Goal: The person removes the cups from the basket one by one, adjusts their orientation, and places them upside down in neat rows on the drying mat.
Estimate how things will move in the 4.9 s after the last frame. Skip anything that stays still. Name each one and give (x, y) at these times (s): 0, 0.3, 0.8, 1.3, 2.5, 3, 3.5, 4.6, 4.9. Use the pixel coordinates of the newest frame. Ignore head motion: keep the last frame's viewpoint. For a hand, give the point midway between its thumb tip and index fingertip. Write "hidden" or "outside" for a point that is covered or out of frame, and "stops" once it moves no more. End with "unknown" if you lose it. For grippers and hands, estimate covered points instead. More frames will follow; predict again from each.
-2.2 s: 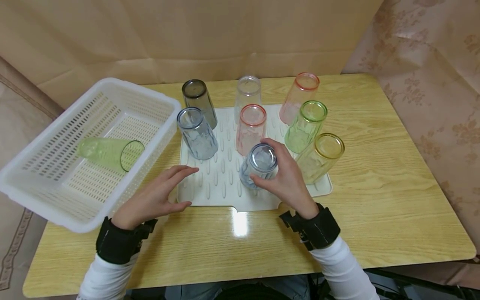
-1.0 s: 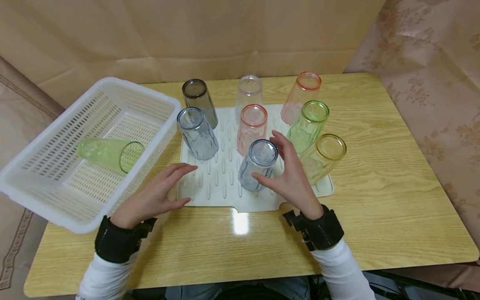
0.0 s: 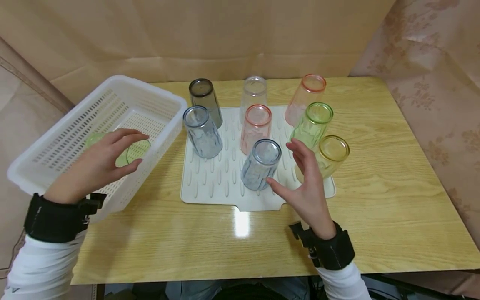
light green ribbed cup: (119, 148) (119, 148) (119, 148) (119, 148) (117, 148) (107, 146) (120, 152) (208, 203) (222, 215)
left hand: (146, 152) (132, 152) (123, 153) (135, 155) (127, 153) (115, 147) (126, 155) (203, 219) (213, 237)
right hand: (280, 161) (276, 160) (257, 163) (236, 170) (237, 177) (237, 179) unknown

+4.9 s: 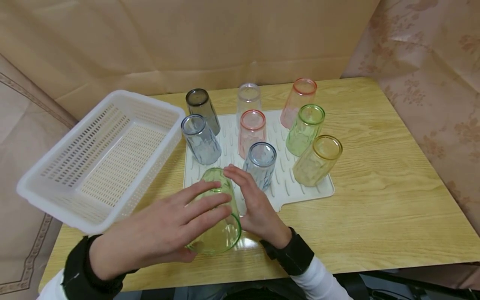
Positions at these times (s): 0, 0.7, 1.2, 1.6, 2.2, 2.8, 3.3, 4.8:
light green ribbed cup: (215, 212) (229, 225) (223, 221) (219, 214) (221, 215) (221, 213) (227, 218) (222, 205)
left hand: (212, 237) (226, 247) (215, 232) (228, 238) (221, 234) (219, 231) (224, 236) (191, 212)
right hand: (224, 194) (228, 197) (232, 202) (233, 201) (236, 204) (249, 203) (254, 210) (242, 205)

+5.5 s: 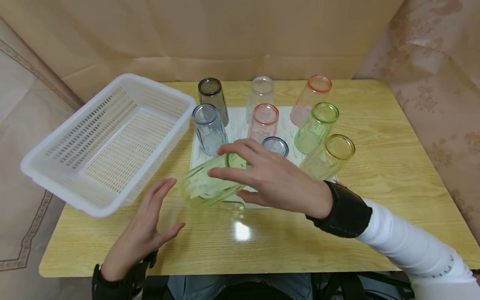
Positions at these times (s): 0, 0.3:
right hand: (226, 185) (216, 177)

